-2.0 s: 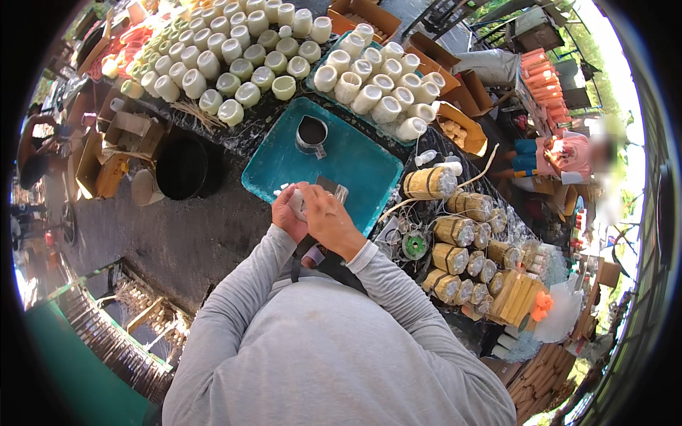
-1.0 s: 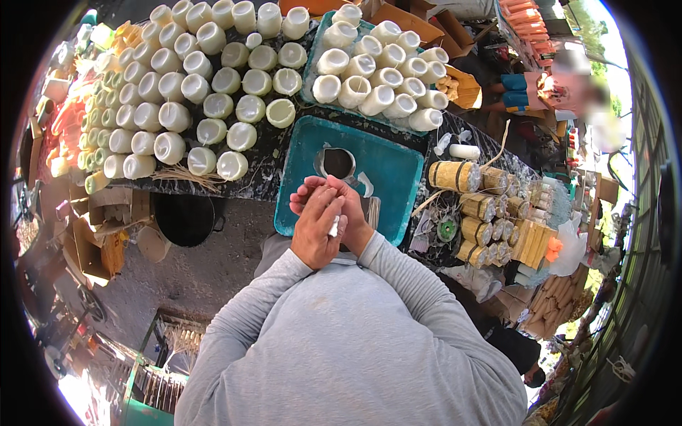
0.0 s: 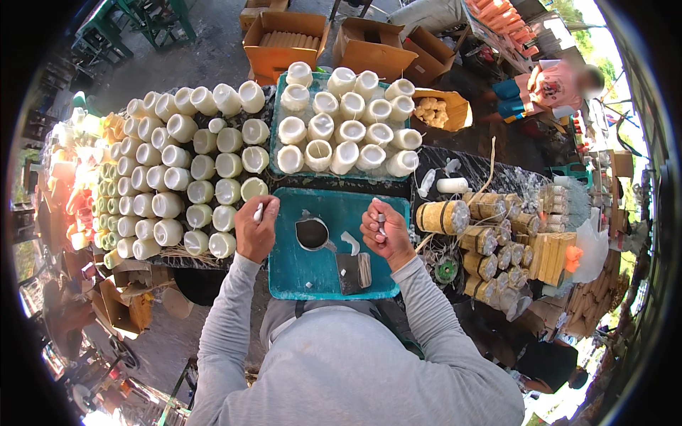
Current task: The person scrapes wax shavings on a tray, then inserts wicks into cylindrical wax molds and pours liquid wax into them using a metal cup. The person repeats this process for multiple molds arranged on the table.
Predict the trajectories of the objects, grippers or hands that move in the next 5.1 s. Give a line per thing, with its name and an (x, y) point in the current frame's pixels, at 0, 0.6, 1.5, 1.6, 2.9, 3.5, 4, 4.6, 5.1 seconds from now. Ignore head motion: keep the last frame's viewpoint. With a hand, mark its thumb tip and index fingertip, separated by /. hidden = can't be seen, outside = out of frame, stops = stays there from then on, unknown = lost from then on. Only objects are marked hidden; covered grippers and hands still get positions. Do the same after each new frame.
small handful of white wax bits: (380, 226) (364, 191) hidden hidden hidden hidden hidden hidden hidden
flat white wax strip: (258, 212) (305, 140) (305, 144) (305, 141) (333, 180) (303, 168) (330, 157) (341, 140) (333, 151)
left hand: (273, 202)/(274, 201) (311, 142)/(308, 135) (309, 144)/(310, 136) (308, 143)/(309, 135) (317, 183)/(314, 180) (296, 171)/(294, 165) (307, 153)/(306, 149) (317, 150)/(312, 149) (316, 143)/(310, 141)
right hand: (377, 199)/(375, 217) (361, 179)/(354, 180) (332, 154)/(322, 143) (331, 154)/(323, 142) (329, 180)/(327, 182) (330, 152)/(332, 144) (336, 162)/(338, 159) (332, 144)/(329, 141) (330, 160)/(326, 147)

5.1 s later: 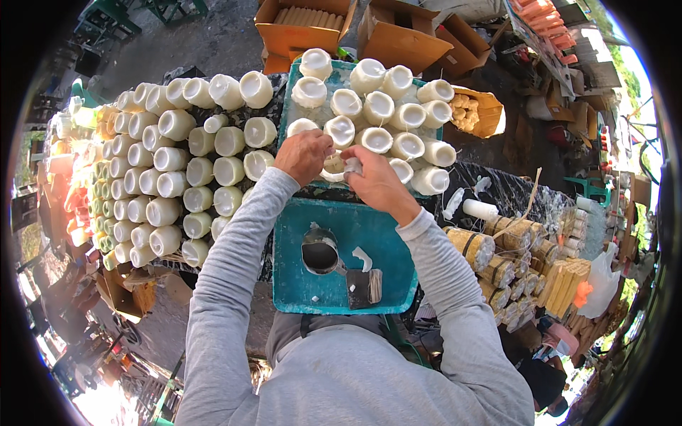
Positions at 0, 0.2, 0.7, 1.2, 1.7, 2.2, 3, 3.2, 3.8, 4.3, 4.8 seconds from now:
curved white wax piece: (363, 258) (363, 258) (363, 258) (363, 258) (358, 256) (369, 258) (357, 250) (357, 248) (369, 235) hidden hidden
left hand: (332, 151)/(325, 148) (333, 151)/(326, 148) (329, 150)/(331, 136) (326, 159)/(327, 132) (321, 170)/(320, 157) (362, 262)/(365, 240) (348, 223)/(346, 229) (354, 210)/(351, 229) (360, 204)/(357, 218) (329, 143)/(324, 137) (329, 158)/(326, 156)
right hand: (347, 176)/(343, 158) (345, 171)/(340, 152) (351, 161)/(345, 149) (348, 158)/(348, 152) (363, 262)/(368, 255) (370, 262)/(369, 250) (350, 258)/(355, 240) (359, 238)/(360, 239) (361, 228)/(359, 224) (344, 168)/(344, 156) (346, 159)/(341, 151)

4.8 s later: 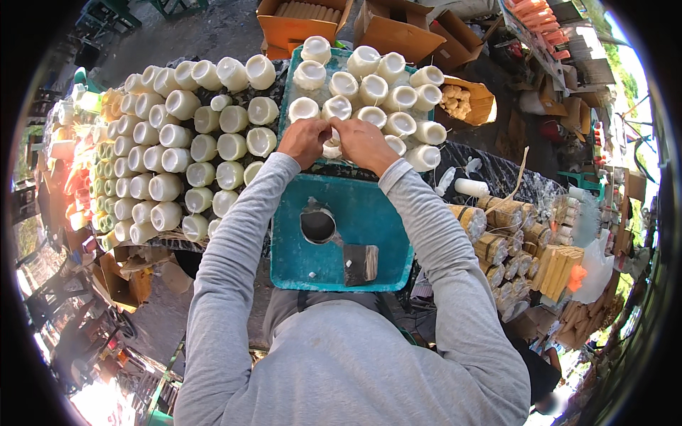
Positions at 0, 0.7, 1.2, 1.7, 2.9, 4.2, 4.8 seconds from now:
left hand: (327, 134)/(324, 133) (309, 134)/(307, 125) (325, 191)/(321, 177) (387, 257)/(389, 248) (425, 294)/(422, 290) (417, 305)/(414, 302) (420, 301)/(417, 298)
right hand: (343, 136)/(338, 128) (379, 265)/(375, 262) (390, 317)/(393, 314) (537, 295)/(534, 293) (527, 200)/(530, 202) (535, 182)/(539, 184) (558, 188)/(555, 187)

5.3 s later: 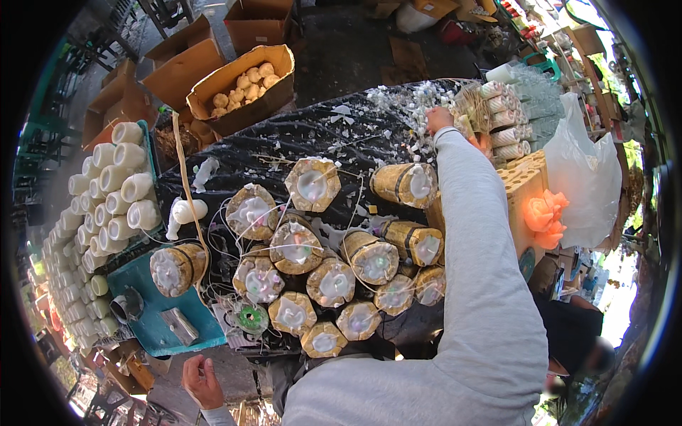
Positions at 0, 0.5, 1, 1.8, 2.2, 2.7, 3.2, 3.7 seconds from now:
handful of white wax chunks: hidden hidden hidden (249, 170) (228, 250) (209, 364) (210, 364) (203, 368)
left hand: (207, 362)/(201, 359) (209, 359)/(203, 357) (209, 358)/(203, 355) (189, 206)/(228, 167) (200, 231)/(213, 231) (180, 357)/(197, 355) (181, 358)/(197, 352) (176, 359)/(191, 356)
right hand: (421, 107)/(427, 115) (413, 110)/(421, 106) (413, 112)/(413, 109) (246, 139)/(247, 147) (357, 26)/(361, 25) (433, 86)/(443, 87) (427, 88)/(427, 87) (408, 97)/(414, 103)

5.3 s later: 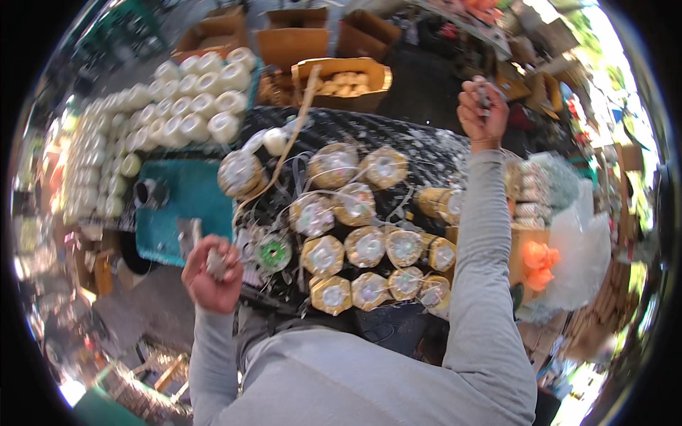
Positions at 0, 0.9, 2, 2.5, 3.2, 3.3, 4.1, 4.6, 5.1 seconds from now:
handful of white wax chunks: (217, 264) (133, 226) (174, 186) (177, 119) (171, 117) (173, 116) (156, 130) (145, 141) (115, 211)
left hand: (196, 243)/(213, 241) (85, 226)/(95, 208) (160, 122)/(164, 115) (166, 121)/(172, 112) (159, 128)/(165, 114) (159, 127)/(165, 112) (160, 124)/(166, 110) (136, 135)/(146, 135) (118, 195)/(120, 206)
right hand: (489, 86)/(479, 86) (141, 203)/(125, 204) (182, 168)/(174, 172) (184, 105)/(179, 107) (175, 104)/(172, 107) (175, 103)/(173, 106) (171, 131)/(176, 127) (148, 130)/(145, 135) (157, 210)/(163, 206)

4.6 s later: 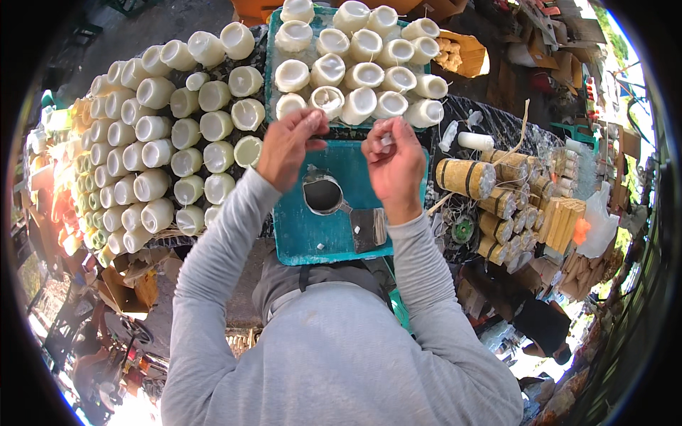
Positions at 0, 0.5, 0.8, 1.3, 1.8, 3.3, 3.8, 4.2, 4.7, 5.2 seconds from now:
metal pouring cup: (323, 194) (323, 194) (331, 184) (375, 112) (363, 106) (369, 104) (368, 101) (366, 100) (365, 102) (372, 123)
handful of white wax chunks: (386, 140) (261, 233) hidden hidden hidden hidden hidden hidden hidden hidden
left hand: (310, 115)/(323, 113) (257, 208)/(267, 222) (285, 223)/(287, 230) (317, 148)/(321, 130) (319, 135)/(320, 112) (304, 189)/(304, 186) (305, 190)/(304, 186) (305, 192)/(303, 187) (303, 195)/(303, 189) (303, 104)/(299, 104)
right hand: (389, 122)/(381, 129) (342, 213)/(348, 206) (353, 199)/(363, 201) (391, 120)/(410, 126) (380, 110)/(398, 106) (386, 108)/(401, 99) (384, 105)/(397, 95) (381, 105)/(394, 90) (381, 106)/(398, 100) (388, 130)/(404, 144)

